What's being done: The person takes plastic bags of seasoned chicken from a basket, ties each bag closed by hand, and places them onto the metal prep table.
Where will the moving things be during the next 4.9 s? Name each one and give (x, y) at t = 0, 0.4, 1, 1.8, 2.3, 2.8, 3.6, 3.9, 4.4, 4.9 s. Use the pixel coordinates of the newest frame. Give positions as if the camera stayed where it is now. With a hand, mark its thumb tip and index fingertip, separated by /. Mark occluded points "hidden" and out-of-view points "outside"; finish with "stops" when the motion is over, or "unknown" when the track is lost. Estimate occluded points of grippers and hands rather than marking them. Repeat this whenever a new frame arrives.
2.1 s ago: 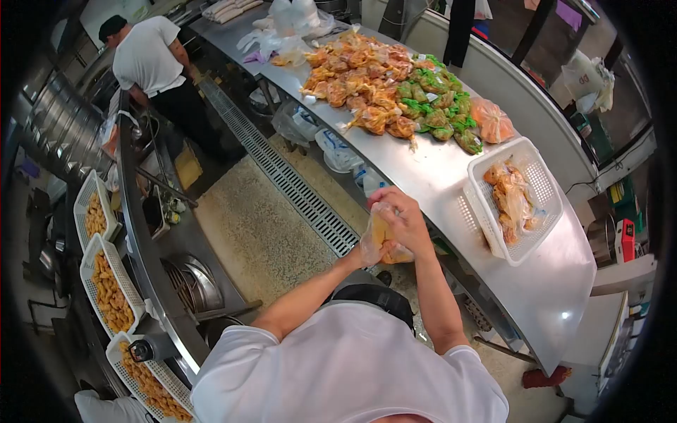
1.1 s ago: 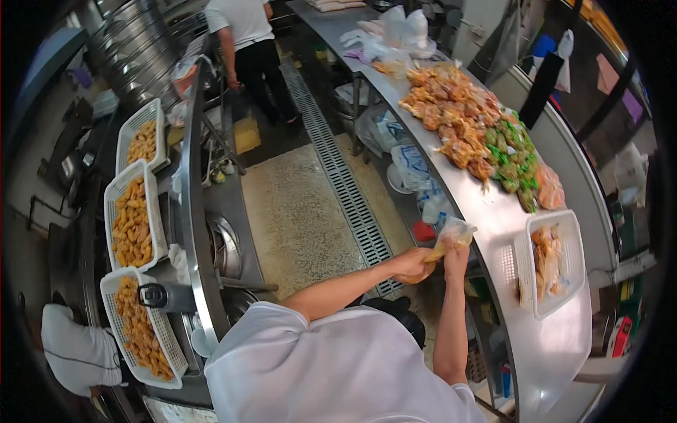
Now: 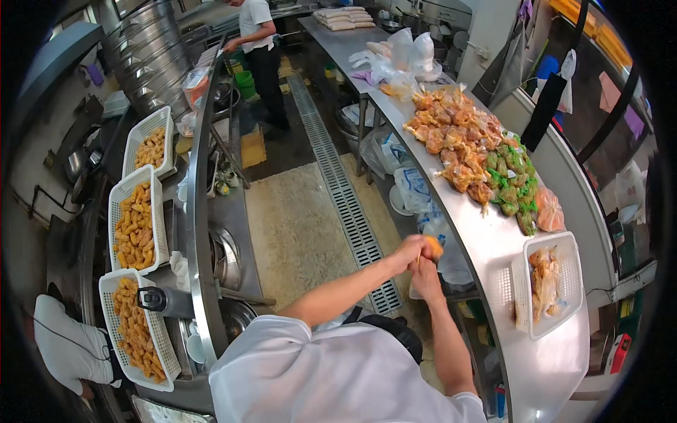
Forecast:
clear bag of seasoned chicken: (431, 249) (430, 267) (455, 243) (459, 237) (450, 121) hidden hidden hidden hidden hidden
clear bag of seasoned chicken: hidden hidden hidden hidden (563, 273) (565, 289) (545, 240) (486, 229) (463, 215) (453, 195)
left hand: (425, 234)/(429, 247) (428, 262)/(425, 259) (447, 245)/(449, 250) (451, 241)/(458, 236) (458, 131)/(457, 125) (557, 273)/(555, 269) (544, 226)/(548, 209) (477, 241)/(477, 236) (448, 233)/(441, 235) (455, 205)/(450, 207)
right hand: (413, 259)/(413, 262) (437, 256)/(444, 265) (457, 255)/(460, 255) (474, 217)/(473, 215) (508, 282)/(513, 275) (522, 329)/(524, 325) (544, 233)/(544, 233) (494, 211)/(495, 207) (482, 205)/(477, 205) (468, 201)/(465, 209)

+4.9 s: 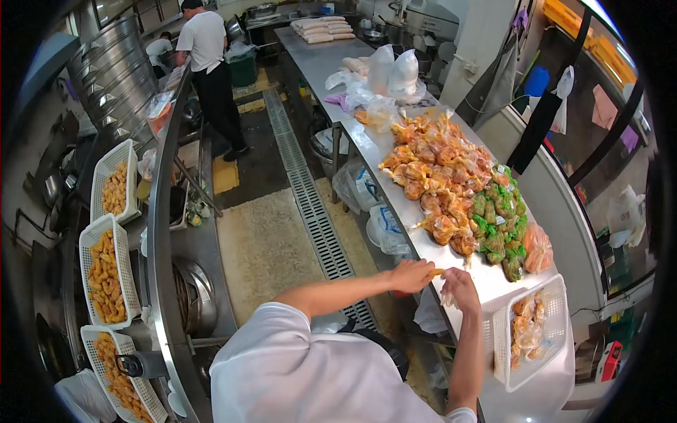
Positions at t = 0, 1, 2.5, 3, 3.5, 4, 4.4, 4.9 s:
clear bag of seasoned chicken: (429, 274) (432, 274) (509, 228) hidden hidden hidden hidden hidden
clear bag of seasoned chicken: hidden (527, 334) (527, 334) (530, 338) (543, 333) (553, 295) (499, 282) (471, 282)
left hand: (433, 273)/(427, 272) (419, 279)/(419, 282) (480, 223)/(487, 211) (529, 331)/(529, 327) (561, 309)/(562, 309) (565, 265)/(567, 267) (546, 241)/(549, 240) (479, 287)/(482, 277)
right hand: (448, 270)/(444, 278) (425, 282)/(421, 288) (504, 310)/(509, 304) (507, 381)/(510, 375) (514, 381)/(517, 378) (545, 303)/(551, 305) (512, 262)/(517, 263) (495, 251)/(504, 250)

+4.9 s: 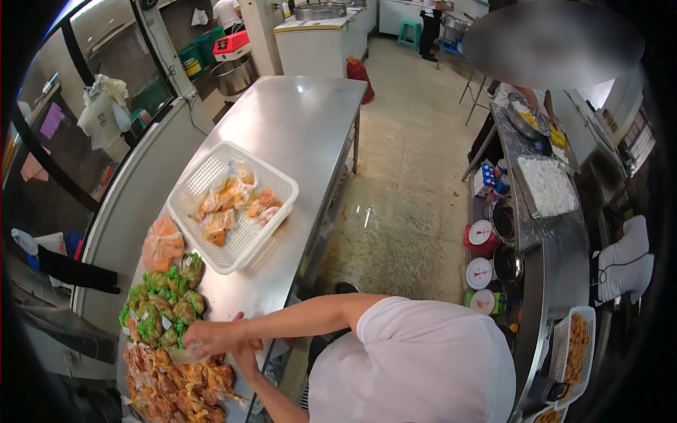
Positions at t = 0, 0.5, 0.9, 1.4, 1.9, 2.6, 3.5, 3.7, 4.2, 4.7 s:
clear bag of seasoned chicken: (239, 346) (241, 324) (225, 342) (215, 333) (255, 337) (221, 326) (222, 328) hidden hidden hidden
left hand: (235, 330)/(225, 325) (253, 330)/(259, 334) (227, 337)/(233, 344) (222, 343)/(226, 336) (244, 343)/(243, 341) (227, 340)/(228, 333) (218, 330)/(204, 324) (207, 270)/(197, 260) (257, 230)/(250, 213) (260, 224)/(255, 213)
right hand: (198, 354)/(190, 344) (212, 301)/(219, 297) (234, 329)/(230, 328) (251, 354)/(249, 352) (233, 340)/(239, 334) (242, 341)/(238, 336) (229, 287)/(221, 284) (246, 230)/(240, 224) (263, 204)/(259, 194) (263, 205)/(259, 197)

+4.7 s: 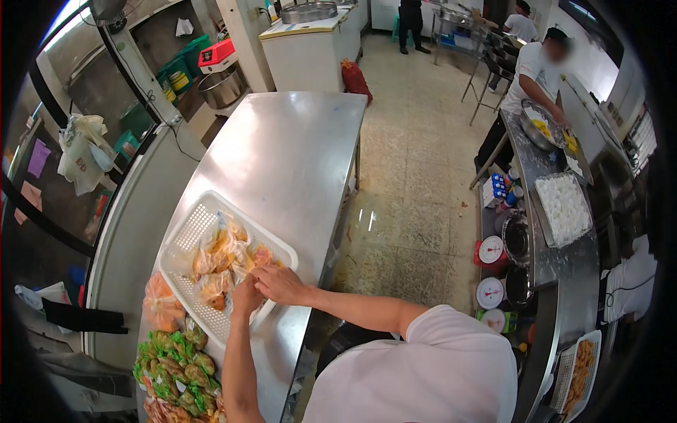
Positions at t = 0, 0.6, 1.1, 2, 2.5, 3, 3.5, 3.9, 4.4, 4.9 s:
clear bag of seasoned chicken: (261, 259) (257, 263) (186, 297) (223, 400) (244, 402) (257, 399) (238, 402) (212, 401) (223, 398) (248, 403)
left hand: (261, 288)/(253, 276) (237, 270)/(235, 268) (154, 283)/(152, 278) (228, 396)/(215, 386) (241, 396)/(241, 389) (264, 404)/(267, 403) (245, 402)/(240, 399) (213, 410)/(220, 412) (235, 406)/(236, 402) (242, 409)/(243, 402)
right hand: (260, 284)/(255, 273) (261, 285)/(255, 273) (242, 289)/(239, 276) (207, 409)/(199, 401) (219, 410)/(207, 396) (229, 380)/(227, 372) (239, 396)/(242, 394) (248, 418)/(252, 413) (241, 407)/(246, 404) (251, 410)/(248, 407)

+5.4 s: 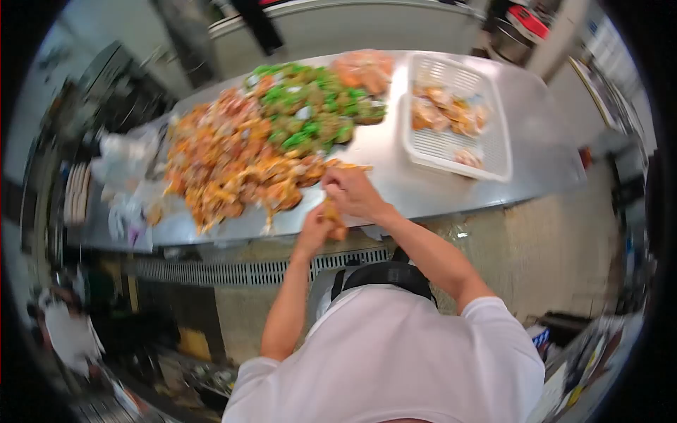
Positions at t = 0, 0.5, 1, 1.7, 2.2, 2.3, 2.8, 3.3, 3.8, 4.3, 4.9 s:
clear bag of seasoned chicken: hidden (481, 111) (480, 117) (525, 104) (412, 167) (404, 172) (363, 185) (403, 183) (373, 191) (384, 169) (371, 182)
left hand: (332, 219)/(335, 207) (319, 116)/(312, 105) (471, 121)/(468, 114) (483, 55)/(480, 59) (369, 109)/(372, 113) (358, 118)/(361, 121) (309, 123)/(313, 125) (332, 128)/(335, 127) (370, 192)/(364, 187) (366, 174)/(362, 170) (353, 179)/(344, 181)
right hand: (330, 186)/(329, 185) (461, 175)/(458, 166) (512, 201)/(511, 194) (502, 129)/(505, 110) (396, 180)/(397, 148) (385, 184)/(389, 149) (377, 172)/(382, 165) (371, 152)/(380, 143) (356, 158)/(368, 151) (374, 162)/(375, 152) (367, 177)/(365, 164)

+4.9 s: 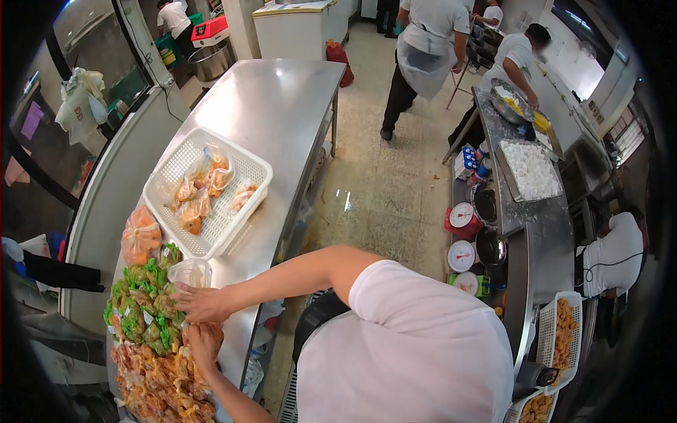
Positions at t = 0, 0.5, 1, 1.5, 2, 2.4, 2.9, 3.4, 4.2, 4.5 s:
clear bag of seasoned chicken: (201, 323) (186, 316) (190, 335) (197, 335) (196, 347) (192, 346) hidden hidden hidden hidden
clear bag of seasoned chicken: (218, 178) (218, 178) (218, 178) (218, 178) (218, 178) (218, 178) (218, 178) (223, 169) (185, 265) (209, 312)
left hand: (203, 323)/(206, 328) (177, 328)/(184, 326) (198, 334)/(196, 328) (201, 335)/(201, 330) (207, 344)/(207, 342) (192, 352)/(183, 341) (139, 282)/(128, 276) (218, 173)/(215, 176) (139, 260)/(134, 255) (228, 302)/(220, 296)
right hand: (201, 317)/(191, 313) (201, 339)/(206, 335) (196, 332)/(199, 331) (211, 335)/(205, 331) (211, 340)/(210, 336) (186, 308)/(178, 305) (244, 184)/(241, 178) (245, 187)/(243, 180) (177, 275)/(167, 266) (192, 306)/(178, 301)

